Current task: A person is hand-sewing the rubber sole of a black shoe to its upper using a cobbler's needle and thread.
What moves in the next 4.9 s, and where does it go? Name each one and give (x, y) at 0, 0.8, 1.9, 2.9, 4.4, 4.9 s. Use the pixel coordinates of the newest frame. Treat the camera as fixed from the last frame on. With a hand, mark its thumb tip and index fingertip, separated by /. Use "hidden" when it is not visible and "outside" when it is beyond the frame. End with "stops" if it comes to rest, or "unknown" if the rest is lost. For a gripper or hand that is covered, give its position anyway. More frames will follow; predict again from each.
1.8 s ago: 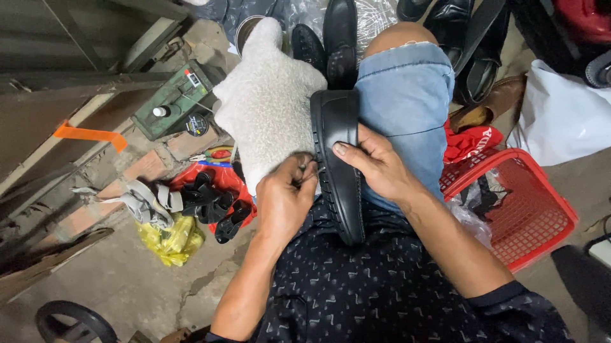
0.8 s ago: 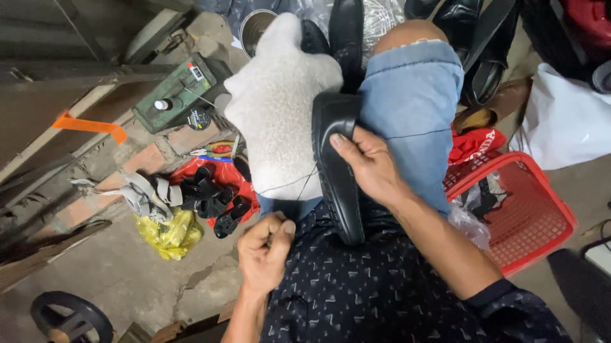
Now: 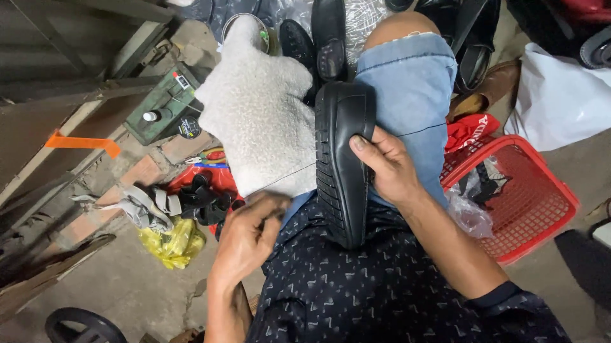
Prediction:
black leather loafer with rubber sole: (344, 164) (341, 166) (328, 170) (333, 170) (333, 170) (324, 164)
cobbler's needle with wooden handle: (260, 229) (252, 215) hidden (180, 226) (301, 185) (281, 209)
thin black thread: (289, 175) (296, 179) (286, 182) (287, 178) (387, 149) (397, 148)
left hand: (277, 209)/(294, 212) (269, 201)/(279, 200) (241, 244)/(245, 242) (191, 211)/(186, 204) (299, 175)/(312, 157) (294, 187)/(304, 172)
right hand: (358, 141)/(347, 128) (348, 143)/(338, 134) (343, 164)/(331, 146) (366, 139)/(363, 110) (449, 75)/(454, 93) (334, 170)/(327, 158)

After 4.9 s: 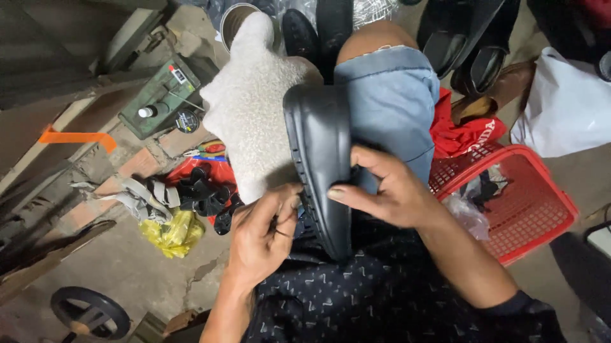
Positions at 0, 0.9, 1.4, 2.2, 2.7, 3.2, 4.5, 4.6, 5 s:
black leather loafer with rubber sole: (323, 170) (331, 156) (330, 157) (327, 167) (328, 155) (325, 157) (312, 192) stops
cobbler's needle with wooden handle: (276, 230) (299, 216) (299, 209) (291, 202) (294, 196) (295, 193) (278, 198) stops
thin black thread: (398, 162) (420, 163) (420, 163) (420, 163) (420, 163) (420, 163) (438, 152) (425, 155) (373, 167)
left hand: (290, 206)/(300, 191) (294, 232)/(300, 217) (289, 230)/(299, 208) (278, 221)/(302, 186) (291, 211)/(315, 169) (288, 197)/(307, 171) (260, 214)/(282, 193) stops
right hand: (331, 193)/(325, 180) (351, 179)/(336, 150) (344, 181)/(331, 156) (327, 196)/(323, 178) (332, 176)/(326, 167) (324, 189)/(319, 167) (368, 159)/(374, 170) (373, 158)/(372, 169) (404, 149)/(404, 138)

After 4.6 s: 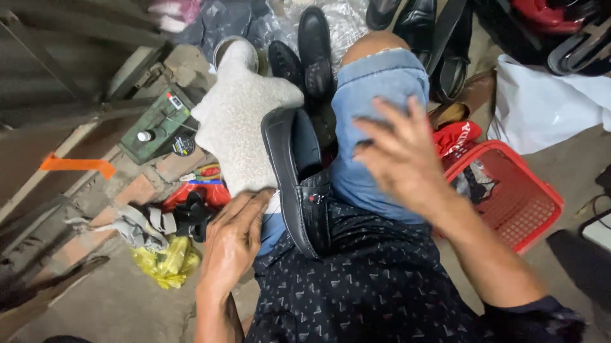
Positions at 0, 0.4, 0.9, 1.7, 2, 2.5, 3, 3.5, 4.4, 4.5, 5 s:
black leather loafer with rubber sole: (298, 181) (298, 181) (298, 181) (298, 181) (311, 180) (313, 178) (311, 171) (310, 168) (320, 179) (323, 177) (328, 179)
cobbler's needle with wooden handle: (269, 197) (272, 194) (275, 195) (280, 191) (286, 194) (288, 190) (252, 205) (249, 227) (241, 273) (237, 266) (254, 236)
thin black thread: (403, 148) (357, 162) (342, 158) (322, 162) (308, 169) (290, 179) (273, 188) (276, 197) (282, 207) (286, 205) (286, 203)
left hand: (256, 211)/(272, 191) (258, 210)/(275, 191) (273, 201)/(276, 198) (284, 192)/(287, 195) (283, 198)/(289, 199) (287, 197)/(287, 201) (279, 207)/(248, 209) (219, 194)/(256, 212) (255, 246)/(242, 277) (253, 243)/(247, 272) (267, 228)/(264, 212)
right hand: (355, 152)/(355, 160) (380, 137)/(378, 127) (372, 159)/(358, 151) (327, 153)/(313, 146) (309, 181)/(300, 179) (334, 166)/(312, 165) (331, 159)/(318, 167) (349, 124)/(341, 121) (316, 162)/(307, 165) (318, 160)/(312, 164) (336, 165)/(336, 177)

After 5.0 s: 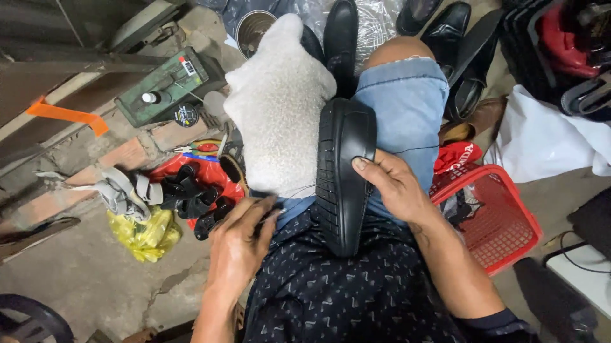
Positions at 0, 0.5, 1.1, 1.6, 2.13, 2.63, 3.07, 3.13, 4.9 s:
cobbler's needle with wooden handle: (263, 221) (251, 254) (162, 284) (181, 211) (282, 201) (286, 211) (293, 211) (294, 209) (295, 290)
thin black thread: (297, 192) (301, 201) (287, 196) (298, 189) (397, 147) (424, 142) (402, 152) (401, 153) (407, 142)
left hand: (278, 215)/(277, 198) (271, 258)/(277, 260) (162, 276)/(175, 290) (193, 207)/(188, 199) (300, 199)/(302, 169) (305, 199)/(317, 187) (305, 197)/(318, 182) (306, 194)/(318, 179) (83, 19)/outside
right hand: (358, 162)/(353, 175) (358, 163)/(355, 175) (390, 177)/(407, 192) (431, 154)/(426, 139) (487, 116)/(497, 139) (577, 95)/(552, 111) (521, 87)/(511, 104) (517, 89)/(507, 106) (485, 108)/(484, 89)

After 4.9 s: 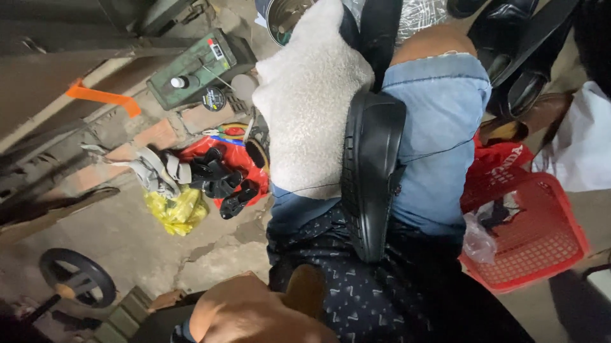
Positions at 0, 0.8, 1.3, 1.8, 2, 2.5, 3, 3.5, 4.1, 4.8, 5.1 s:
black leather loafer with rubber sole: (371, 174) (371, 174) (371, 174) (371, 174) (371, 174) (367, 168) (390, 166) (385, 162) (390, 164) (381, 164) (381, 164)
cobbler's needle with wooden handle: (305, 290) (302, 241) (332, 277) (269, 215) (296, 196) (318, 213) (321, 191) (349, 214) (338, 227) (343, 221) (341, 221)
left hand: (104, 4)/outside (144, 117)/(136, 98) (272, 268)/(233, 185) (339, 259)/(320, 208) (326, 187)/(325, 152) (322, 202)/(337, 186) (313, 228)/(317, 194) (326, 236)/(347, 212) (311, 248)/(333, 226) (318, 241)/(338, 220) (317, 241)/(337, 220)
right hand: (542, 108)/(545, 84) (582, 105)/(581, 69) unknown

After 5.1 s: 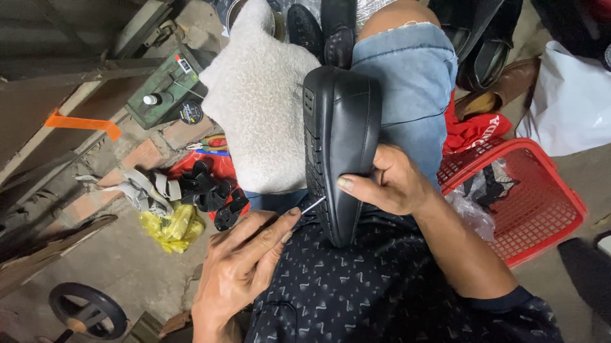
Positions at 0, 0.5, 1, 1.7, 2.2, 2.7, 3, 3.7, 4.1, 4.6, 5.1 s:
black leather loafer with rubber sole: (341, 154) (329, 150) (325, 158) (324, 145) (321, 141) (315, 159) (315, 159) (315, 159) (317, 156) (317, 164) (310, 160)
cobbler's needle with wooden handle: (302, 212) (294, 200) (287, 188) (295, 174) (293, 174) hidden hidden hidden hidden hidden (278, 175)
thin black thread: (413, 120) (413, 120) (413, 120) (413, 120) (413, 120) (413, 120) (374, 141) (350, 112) hidden hidden hidden
left hand: (281, 235)/(297, 211) (273, 224)/(289, 199) (268, 215)/(285, 192) (267, 201)/(296, 177) (276, 194)/(306, 165) (269, 190)/(290, 170) (270, 192)/(291, 168) (276, 184)/(289, 165) (283, 179)/(295, 162) (301, 192)/(297, 159) (292, 179)/(281, 171)
right hand: (343, 181)/(355, 185) (326, 170)/(343, 175) (319, 188)/(322, 168) (316, 182)/(320, 168) (311, 174)/(314, 161) (344, 157)/(331, 139) (389, 145)/(381, 143) (354, 124)/(342, 125) (334, 142)/(323, 148) (325, 165)/(308, 167) (326, 155)/(325, 164)

